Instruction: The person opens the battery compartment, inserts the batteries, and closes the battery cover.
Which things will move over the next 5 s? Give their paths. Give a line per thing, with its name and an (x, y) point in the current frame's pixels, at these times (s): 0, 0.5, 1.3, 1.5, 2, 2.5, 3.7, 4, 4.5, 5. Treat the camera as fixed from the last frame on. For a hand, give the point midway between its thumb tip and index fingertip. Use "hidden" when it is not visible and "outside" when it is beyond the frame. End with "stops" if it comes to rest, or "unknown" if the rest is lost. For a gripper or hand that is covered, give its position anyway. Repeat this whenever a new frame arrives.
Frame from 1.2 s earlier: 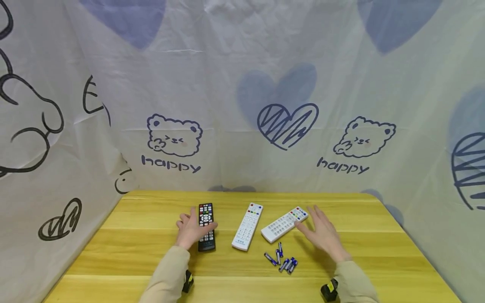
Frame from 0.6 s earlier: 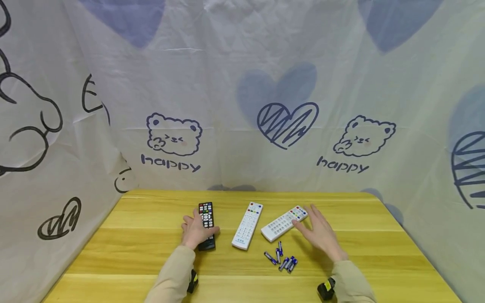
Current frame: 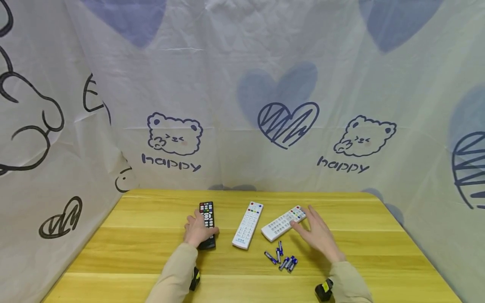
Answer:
black remote control: (208, 224) (208, 223) (217, 218) (218, 216) (226, 219) (236, 223) (243, 228) (244, 230) stops
black battery cover: hidden hidden hidden hidden (231, 237) (241, 240) (248, 241) stops
left hand: (208, 216) (207, 219) (214, 213) (215, 211) (222, 212) (232, 215) (239, 215) (241, 215) stops

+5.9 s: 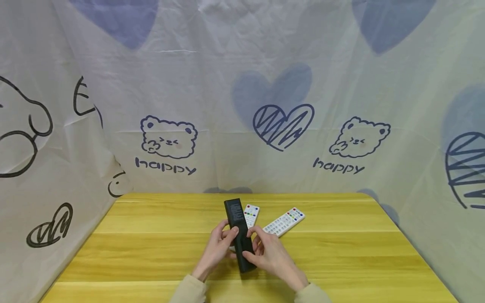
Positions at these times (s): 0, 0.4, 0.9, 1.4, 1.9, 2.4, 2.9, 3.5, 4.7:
black remote control: (240, 235) (237, 234) (229, 230) (224, 229) (220, 227) (219, 228) (220, 229) (223, 228) (224, 229)
black battery cover: (247, 247) (249, 244) (266, 234) (292, 225) (307, 233) (309, 239) stops
left hand: (237, 220) (233, 219) (224, 217) (219, 216) (213, 215) (212, 215) (213, 216) (217, 214) (218, 216)
right hand: (244, 240) (247, 238) (263, 226) (287, 218) (301, 224) (301, 231) (302, 233) (289, 249) (286, 261)

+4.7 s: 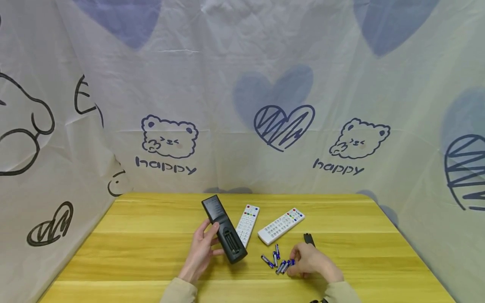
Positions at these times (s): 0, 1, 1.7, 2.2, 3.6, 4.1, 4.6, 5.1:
black remote control: (224, 229) (225, 230) (228, 231) (230, 230) (238, 229) stops
blue and silver battery: (290, 266) (288, 251) (273, 237) (265, 239) (248, 243) (246, 241) (245, 241) hidden
left hand: (218, 216) (219, 216) (222, 218) (224, 218) (234, 219) stops
right hand: (286, 261) (282, 242) (269, 232) (262, 233) (246, 234) (243, 236) stops

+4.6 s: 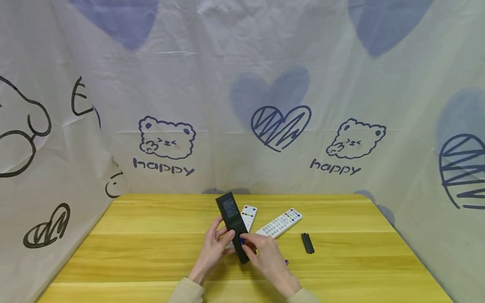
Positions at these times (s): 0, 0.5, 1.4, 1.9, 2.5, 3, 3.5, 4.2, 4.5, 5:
right hand: (240, 237) (239, 238) (236, 242) (238, 239) (265, 235) (269, 239) (269, 241) (271, 246) (274, 247) (276, 245)

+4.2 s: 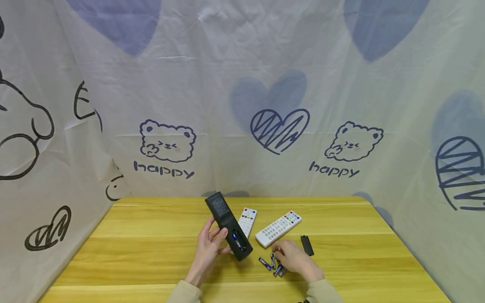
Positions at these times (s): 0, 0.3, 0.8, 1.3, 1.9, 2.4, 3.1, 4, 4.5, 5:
blue and silver battery: (276, 252) (280, 251) (282, 249) (281, 249) (279, 238) (274, 229) (256, 236) (245, 242) stops
right hand: (270, 248) (274, 249) (276, 247) (276, 246) (275, 232) (271, 224) (256, 236) (245, 245) stops

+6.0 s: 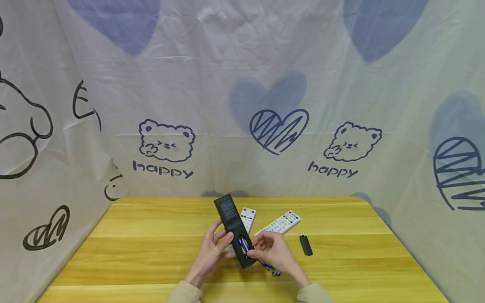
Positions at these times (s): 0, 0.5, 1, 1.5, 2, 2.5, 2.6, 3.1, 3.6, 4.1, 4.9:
right hand: (248, 245) (248, 245) (248, 245) (247, 245) (254, 241) (267, 238) (270, 237) (278, 236) (291, 233) (295, 233) (296, 236)

